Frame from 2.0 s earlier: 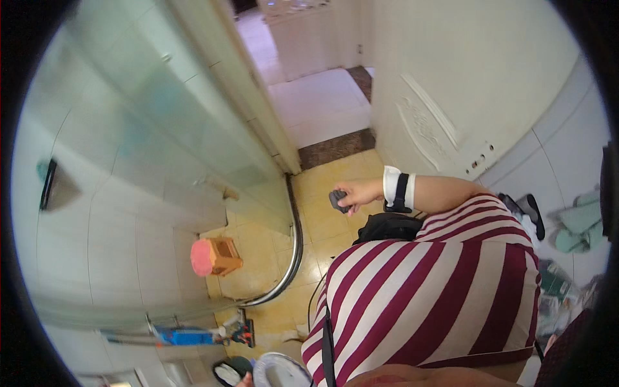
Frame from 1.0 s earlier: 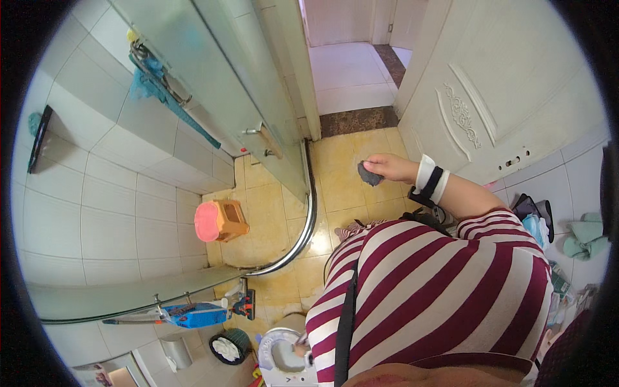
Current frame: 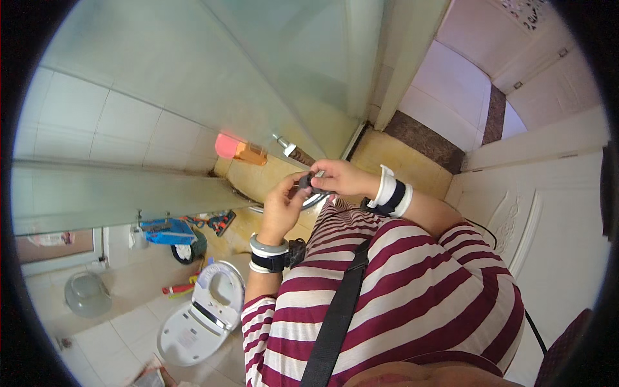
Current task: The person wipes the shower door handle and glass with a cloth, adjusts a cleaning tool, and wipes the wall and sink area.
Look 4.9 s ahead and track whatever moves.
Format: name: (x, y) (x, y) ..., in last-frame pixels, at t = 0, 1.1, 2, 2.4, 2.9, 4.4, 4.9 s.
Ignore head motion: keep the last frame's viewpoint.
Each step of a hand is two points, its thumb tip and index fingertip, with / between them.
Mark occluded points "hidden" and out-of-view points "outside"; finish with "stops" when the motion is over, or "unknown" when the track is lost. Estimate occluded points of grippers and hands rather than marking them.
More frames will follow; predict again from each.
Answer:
dark grey cloth: (309, 182) (349, 111) (281, 144) (290, 163) (302, 158) (300, 152) (293, 151)
left hand: (310, 190)/(306, 171) (292, 156)/(285, 144) (278, 178)/(271, 175) (258, 219)/(247, 207) (257, 289)/(253, 287) (270, 280)/(266, 279) (269, 286)/(265, 285)
right hand: (309, 182)/(308, 177) (357, 116)/(357, 101) (291, 160)/(282, 139) (297, 161)/(291, 160) (307, 142)/(297, 150) (302, 149)/(293, 153) (301, 139)/(288, 149)

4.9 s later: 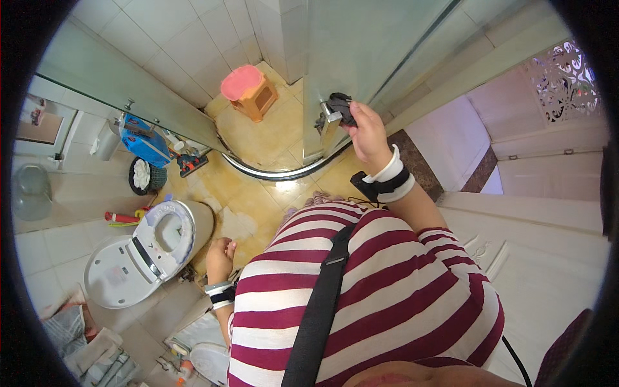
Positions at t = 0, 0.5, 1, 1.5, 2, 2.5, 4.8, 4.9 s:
dark grey cloth: (340, 108) (346, 128) (329, 151) (332, 141) (316, 141) (335, 139) outside outside
left hand: (233, 243)/(228, 241) (221, 253)/(217, 251) (221, 246)/(217, 244) (228, 253)/(223, 252) (233, 259)/(228, 259) (238, 259)/(233, 258) (349, 178)/(352, 146) (358, 178)/(361, 148)
right hand: (354, 100)/(336, 104) (355, 119)/(344, 118) (343, 135)/(332, 139) (333, 124)/(326, 130) (337, 129)/(331, 131) (343, 126)/(330, 123) (473, 23)/outside (477, 21)/outside

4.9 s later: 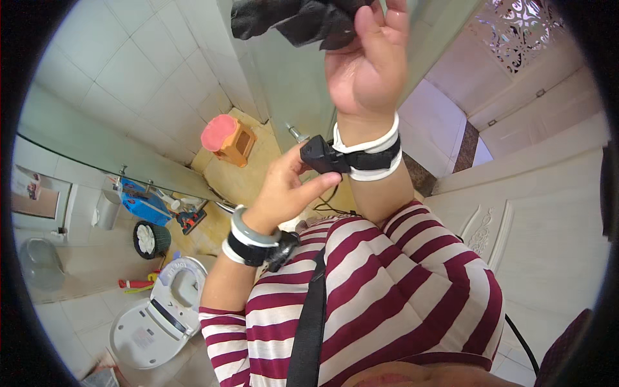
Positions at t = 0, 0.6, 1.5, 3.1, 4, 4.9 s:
dark grey cloth: (302, 19) (358, 45) (337, 105) (245, 207) (303, 145) (307, 114)
left hand: (334, 178)/(330, 153) (293, 186)/(297, 166) (137, 209)/(138, 206) (158, 168)/(156, 168) (220, 304)/(221, 306) (234, 304)/(237, 305)
right hand: (375, 10)/outside (378, 60)/(388, 28) (328, 106)/(334, 102) (271, 207)/(237, 189) (320, 151)/(314, 152) (331, 113)/(314, 105)

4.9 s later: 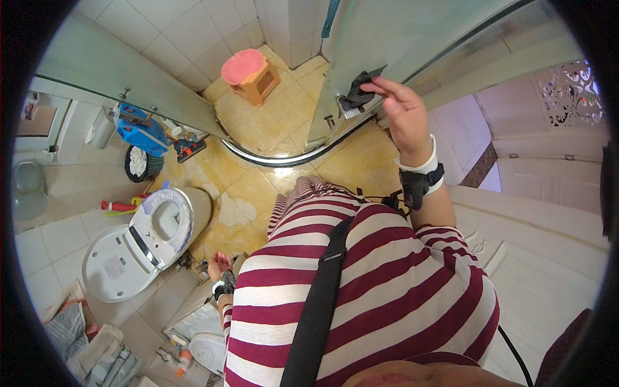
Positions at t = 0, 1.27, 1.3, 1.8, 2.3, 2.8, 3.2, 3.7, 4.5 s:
dark grey cloth: (361, 89) (327, 121) (330, 120) (323, 124) (326, 129) (332, 143) (331, 131) (330, 123) (348, 129)
left hand: (213, 251)/(215, 252) (221, 250)/(224, 254) (220, 251)/(223, 254) (218, 252)/(224, 256) (221, 255)/(225, 253) (221, 254)/(227, 257) (219, 254)/(224, 257) stops
right hand: (389, 99)/(371, 82) (349, 119)/(344, 113) (349, 118)/(343, 114) (338, 120)/(335, 118) (336, 125)/(333, 129) (334, 141)/(324, 139) (345, 125)/(333, 128) (346, 123)/(344, 106) (350, 127)/(342, 120)

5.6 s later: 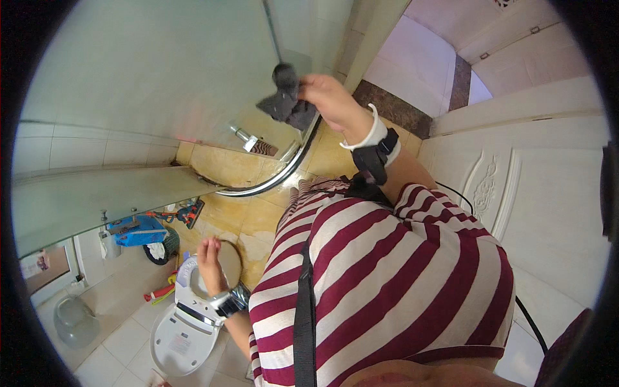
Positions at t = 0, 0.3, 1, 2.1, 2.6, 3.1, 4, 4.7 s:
dark grey cloth: (286, 99) (329, 5) (304, 6) (277, 104) (280, 123) (280, 139) (282, 150) (249, 169)
left hand: (213, 241)/(217, 241) (315, 202)/(301, 175) (332, 174)/(314, 178) (231, 279)/(235, 278) (233, 272)/(238, 269) (246, 281)/(250, 278) (273, 297)/(276, 293) (240, 318)/(243, 315)
right hand: (294, 89)/(287, 90) outside (317, 13)/outside (289, 127)/(274, 111) (297, 128)/(283, 130) (309, 134)/(296, 135) (289, 140)/(279, 147) (246, 166)/(242, 165)

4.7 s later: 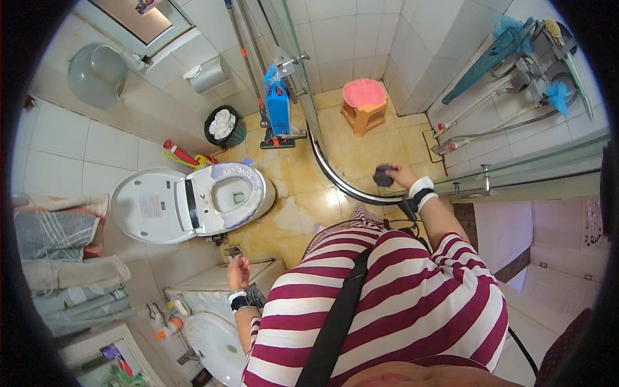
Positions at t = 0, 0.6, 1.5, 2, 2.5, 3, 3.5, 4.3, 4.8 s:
dark grey cloth: (384, 175) (311, 91) (341, 75) (318, 106) (304, 105) (308, 110) (315, 106) (317, 106) (303, 106)
left hand: (236, 254)/(240, 254) (228, 221)/(232, 218) (208, 188)/(213, 187) (216, 149)/(219, 146) (285, 66)/(285, 54) (293, 72)/(298, 67) (305, 69)/(308, 67) (301, 66)/(304, 67) (289, 66)/(295, 68)
right hand: (385, 171)/(382, 167) (314, 73)/(304, 76) (339, 90)/(337, 84) (323, 119)/(310, 107) (308, 112)/(301, 100) (308, 121)/(300, 109) (312, 113)/(306, 104) (318, 115)/(314, 110) (306, 116)/(305, 112)

